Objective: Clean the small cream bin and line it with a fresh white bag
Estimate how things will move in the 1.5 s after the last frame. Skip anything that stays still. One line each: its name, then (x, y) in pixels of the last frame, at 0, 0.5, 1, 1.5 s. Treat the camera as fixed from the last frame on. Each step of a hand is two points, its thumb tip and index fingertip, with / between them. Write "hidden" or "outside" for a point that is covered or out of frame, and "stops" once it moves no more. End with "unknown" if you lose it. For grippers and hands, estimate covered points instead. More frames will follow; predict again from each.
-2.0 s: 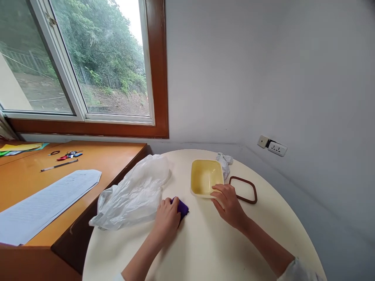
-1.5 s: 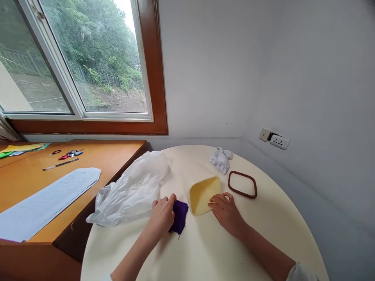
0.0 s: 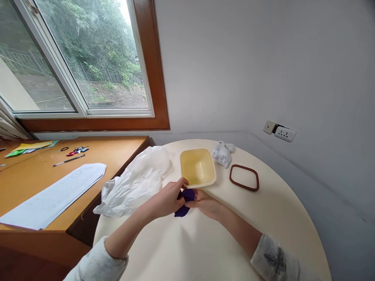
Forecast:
small cream bin: (197, 168) (195, 169) (196, 172) (196, 177)
purple cloth: (185, 202) (216, 196) (191, 184) (191, 184)
left hand: (181, 199)/(189, 189) (190, 193)/(188, 189) (186, 198)/(188, 195) (183, 204)/(188, 200)
right hand: (186, 204)/(181, 193) (215, 192)/(207, 186) (218, 161)/(214, 157) (240, 196)/(242, 186)

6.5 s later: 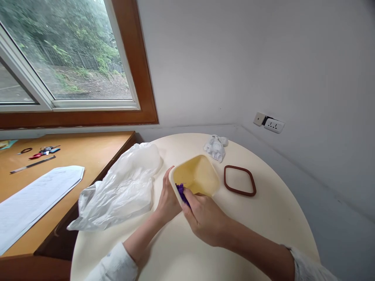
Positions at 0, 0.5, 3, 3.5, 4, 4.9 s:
small cream bin: hidden (198, 188) (201, 184) (198, 178) (199, 180) (202, 182)
purple cloth: (182, 193) (182, 194) (198, 198) (199, 202) (183, 197) (194, 190)
right hand: (184, 204)/(179, 199) (186, 202)/(182, 203) (208, 205)/(205, 207) (215, 201)/(197, 195) (191, 208)/(179, 190) (204, 197)/(203, 199)

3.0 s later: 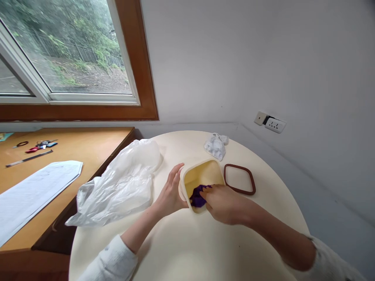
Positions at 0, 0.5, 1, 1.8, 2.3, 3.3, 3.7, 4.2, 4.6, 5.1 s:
small cream bin: (202, 182) (198, 176) (200, 178) (202, 180) (198, 171) (199, 164) (198, 170) (189, 164) (186, 156) (186, 156)
purple cloth: (199, 196) (200, 200) (184, 195) (194, 188) (239, 183) (191, 191) (216, 162) (241, 178) (240, 202) (206, 252)
brown bin rim ring: (240, 179) (240, 179) (240, 179) (240, 179) (240, 179) (240, 179) (240, 179) (239, 178) (236, 184) (199, 220)
left hand: (196, 203)/(185, 168) (188, 196)/(176, 161) unknown
right hand: (209, 203)/(205, 206) (215, 200)/(198, 193) (192, 206)/(179, 188) (204, 195)/(203, 197) (241, 177)/(234, 178) (201, 183)/(194, 197) (224, 161)/(221, 167) (233, 174)/(236, 176) (235, 197)/(237, 200) (202, 255)/(205, 254)

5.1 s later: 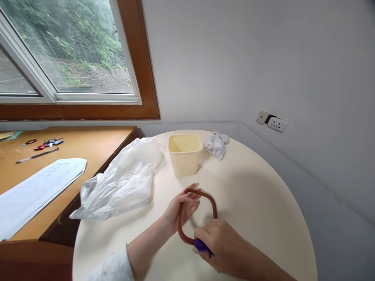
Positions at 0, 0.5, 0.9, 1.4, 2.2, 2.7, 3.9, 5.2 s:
purple cloth: (203, 247) (209, 189) (176, 200) (189, 244) (189, 204) (214, 221) (242, 187) (251, 195)
brown bin rim ring: (197, 216) (195, 216) (194, 214) (192, 213) (192, 231) (189, 207) (192, 212) (218, 196)
left hand: (192, 200)/(196, 184) (187, 190)/(191, 183) (175, 181)/(189, 184) (187, 194)/(191, 184) (184, 210)/(193, 193) (178, 201)/(183, 181) (182, 197)/(183, 184) (140, 208)/(137, 186)
right hand: (199, 250)/(202, 249) (211, 189)/(205, 178) (185, 212)/(169, 195) (205, 249)/(192, 260) (203, 203)/(181, 200) (228, 232)/(207, 210) (243, 185)/(241, 180) (214, 209)/(216, 212)

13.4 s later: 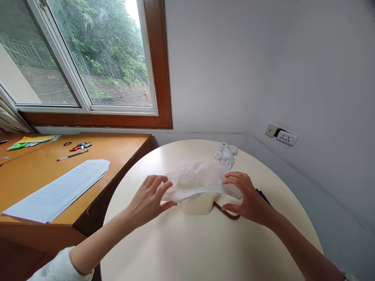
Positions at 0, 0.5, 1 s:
large white plastic bag: (197, 182) (198, 208) (196, 201)
left hand: (172, 200)/(172, 187) (168, 244)/(168, 254) (159, 255)/(170, 246)
right hand: (226, 200)/(225, 182) (245, 231)/(240, 233) (229, 224)/(223, 225)

